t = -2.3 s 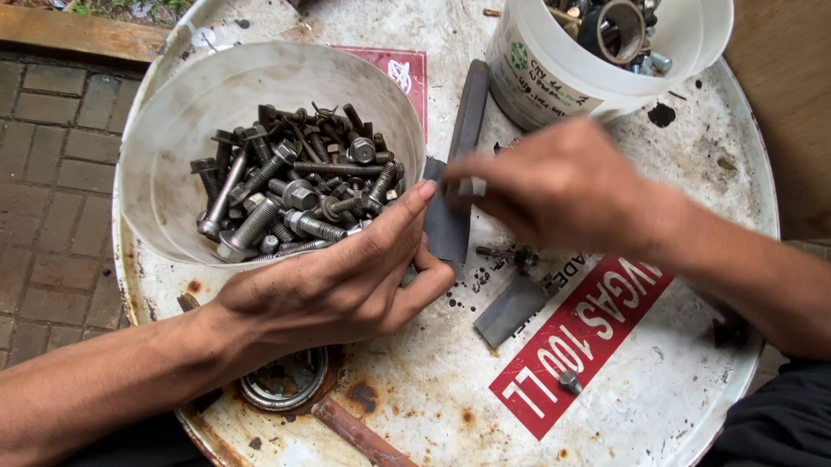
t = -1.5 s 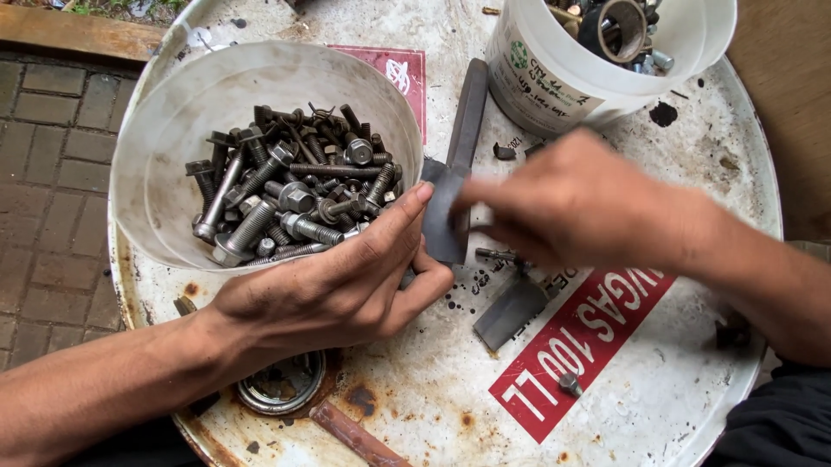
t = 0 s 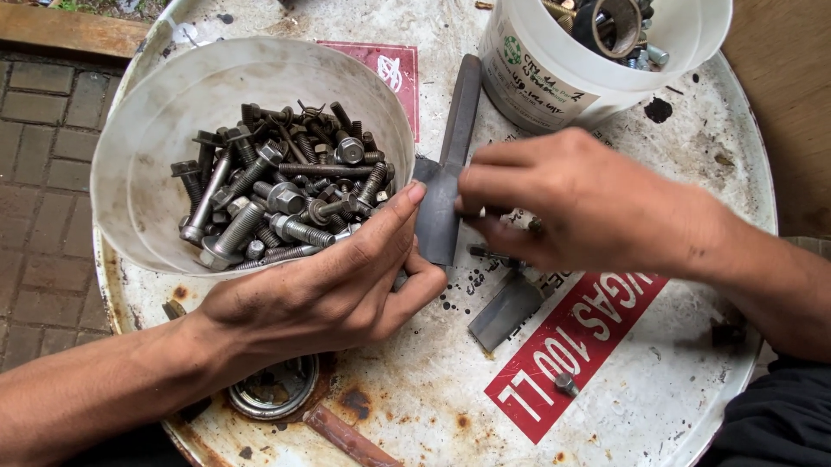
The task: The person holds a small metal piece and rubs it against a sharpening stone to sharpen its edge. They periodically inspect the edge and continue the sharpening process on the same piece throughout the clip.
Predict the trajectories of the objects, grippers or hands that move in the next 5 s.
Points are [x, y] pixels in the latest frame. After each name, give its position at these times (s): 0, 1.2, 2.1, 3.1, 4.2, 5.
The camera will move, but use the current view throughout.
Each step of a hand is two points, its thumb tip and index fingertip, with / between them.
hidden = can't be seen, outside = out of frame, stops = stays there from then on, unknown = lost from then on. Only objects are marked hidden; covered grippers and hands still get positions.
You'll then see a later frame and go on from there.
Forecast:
left hand: [409, 275]/[383, 251] [402, 277]/[423, 230] [400, 279]/[418, 240] [399, 279]/[413, 243] stops
right hand: [474, 224]/[468, 211] [478, 227]/[466, 219] [469, 228]/[460, 233] [466, 231]/[459, 235] [463, 277]/[433, 257] [461, 266]/[437, 263]

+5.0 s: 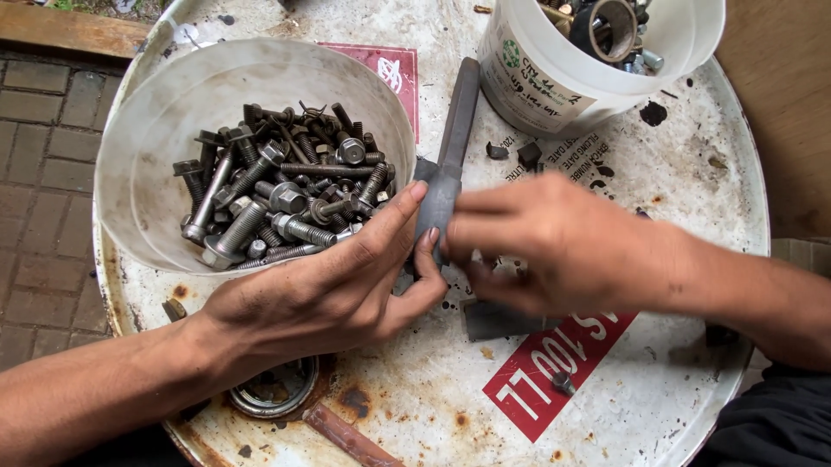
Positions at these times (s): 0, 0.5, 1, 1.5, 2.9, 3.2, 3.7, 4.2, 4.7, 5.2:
small metal piece: hidden [458, 191] [458, 187] hidden hidden hidden hidden [439, 251] stops
right hand: [463, 262]/[440, 258] [474, 203]/[465, 204] [465, 196]/[472, 192] [466, 245]/[452, 243] [444, 211]/[442, 180] [455, 244]/[447, 213] [445, 231]/[459, 238] [457, 282]/[466, 273] [445, 279]/[459, 273] [449, 281]/[453, 269]

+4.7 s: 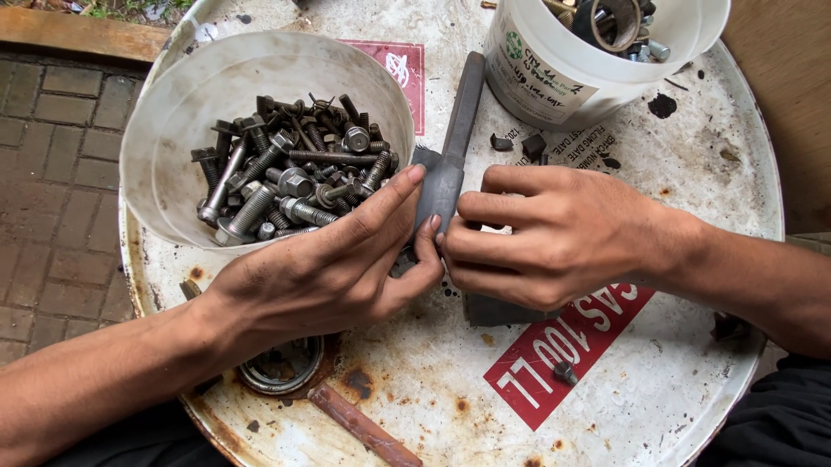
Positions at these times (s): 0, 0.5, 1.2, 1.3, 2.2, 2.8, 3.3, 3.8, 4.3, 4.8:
folded grey sandpaper: [439, 191] [439, 187] [440, 182] [440, 183] [433, 178] [435, 176] [434, 181] [431, 174] [427, 231] [420, 233]
left hand: [403, 264]/[421, 226] [397, 265]/[424, 221] [401, 261]/[419, 222] [400, 263]/[418, 223] [401, 264]/[408, 223] [400, 264]/[412, 218] [403, 258]/[415, 212] [477, 250]/[458, 198] [464, 227]/[448, 191] [457, 221]/[443, 187]
right hand: [449, 265]/[463, 261] [452, 267]/[457, 257] [448, 216]/[457, 218] [447, 212]/[453, 214] [449, 175]/[454, 181] [456, 157]/[461, 163] [469, 161]/[446, 161] [495, 187]/[469, 166] [526, 129]/[488, 127] [463, 216]/[471, 182]

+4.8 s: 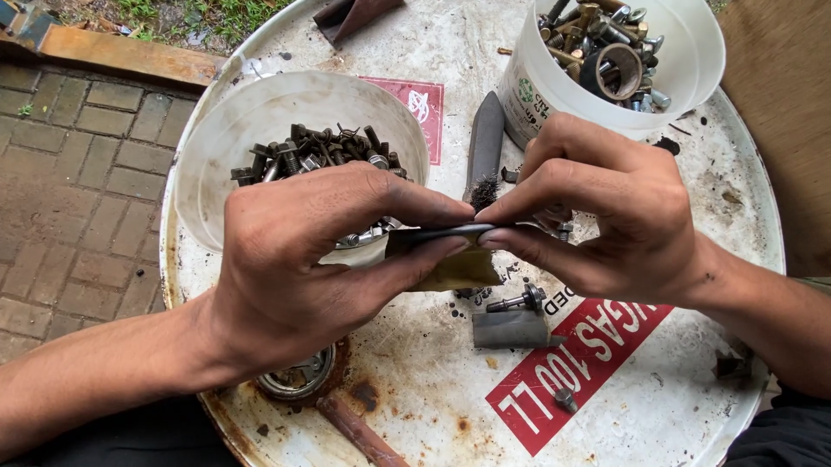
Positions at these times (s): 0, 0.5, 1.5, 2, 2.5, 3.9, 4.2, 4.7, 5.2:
folded grey sandpaper: [441, 253] [440, 253] [470, 246] [467, 249] [469, 254] [464, 223] [459, 240] [462, 238] [482, 233]
left hand: [476, 244]/[466, 213] [483, 259]/[471, 223] [472, 267]/[464, 200] [442, 228]/[453, 223] [477, 271]/[469, 234] [475, 238]/[440, 201] [451, 223]/[441, 213] [468, 228]/[457, 221] [477, 217]/[461, 207]
right hand: [480, 241]/[488, 210] [486, 246]/[490, 229] [513, 224]/[520, 207] [531, 228]/[537, 203] [510, 236]/[498, 207] [530, 141]/[556, 194] [528, 251]/[561, 151] [506, 199]/[507, 188] [560, 196]/[534, 190]

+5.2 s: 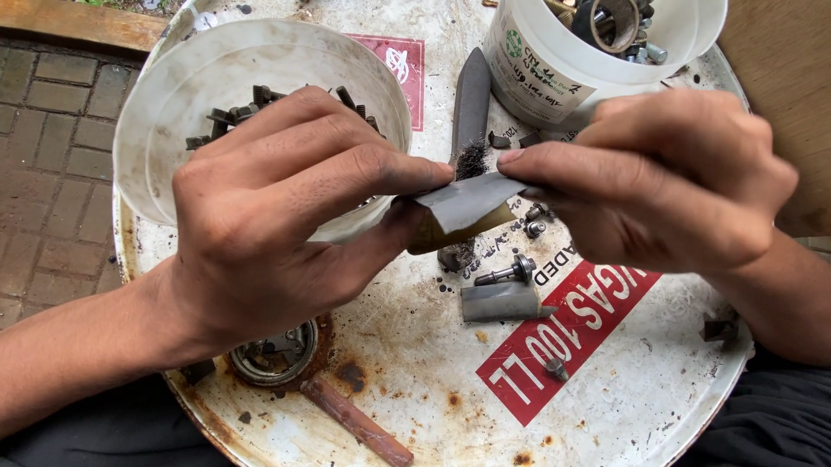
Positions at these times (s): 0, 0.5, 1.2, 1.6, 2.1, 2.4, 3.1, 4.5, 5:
folded grey sandpaper: [467, 206] [477, 207] [475, 211] [477, 212] [478, 212] [478, 205] [459, 178] [464, 196] [472, 196]
dark-handled wire brush: [469, 149] [469, 149] [462, 147] [466, 146] [450, 145] [446, 148] [467, 162] [474, 171] [474, 171]
left hand: [461, 189]/[443, 178] [426, 175]/[439, 167] [423, 188]/[434, 172] [417, 179]/[428, 173] [415, 178]/[431, 172] [431, 192]/[441, 170] [456, 221]/[450, 224] [465, 247]/[460, 221] [439, 241]/[437, 235]
right hand: [553, 162]/[524, 156] [530, 190]/[469, 164] [506, 181]/[455, 186] [483, 184]/[454, 165] [451, 179]/[447, 155] [457, 182]/[429, 154] [476, 205]/[475, 200] [473, 257]/[457, 129] [482, 262]/[509, 121]

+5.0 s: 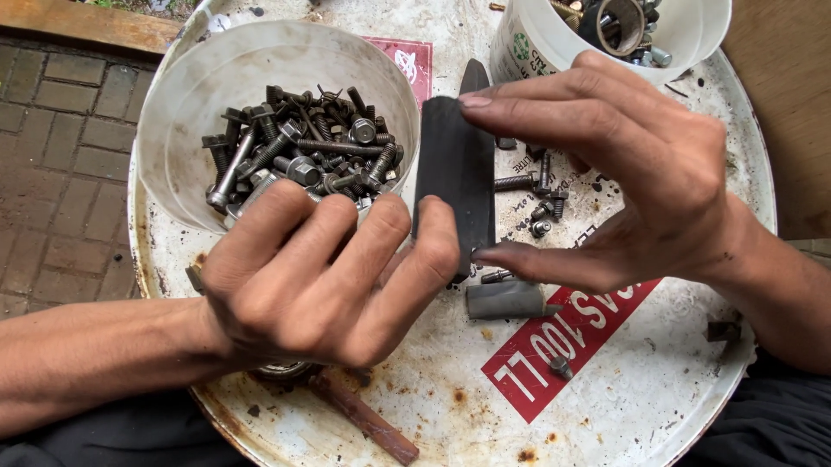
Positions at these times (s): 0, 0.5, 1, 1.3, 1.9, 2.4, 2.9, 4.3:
folded grey sandpaper: [457, 179] [460, 186] [452, 185] [445, 182] [443, 187] [436, 190] [437, 191] [442, 205]
left hand: [423, 218]/[424, 217] [422, 202]/[410, 222] [429, 220]/[409, 220] [420, 227]/[420, 213] [419, 223]/[424, 212] [411, 228]/[402, 225] [412, 229]/[397, 228] [377, 241]/[390, 215]
right hand: [469, 246]/[493, 107] [484, 253]/[473, 141] [483, 242]/[474, 166] [483, 242]/[465, 164] [488, 234]/[469, 167] [503, 238]/[452, 154] [487, 301]/[532, 280] [493, 210]/[448, 154]

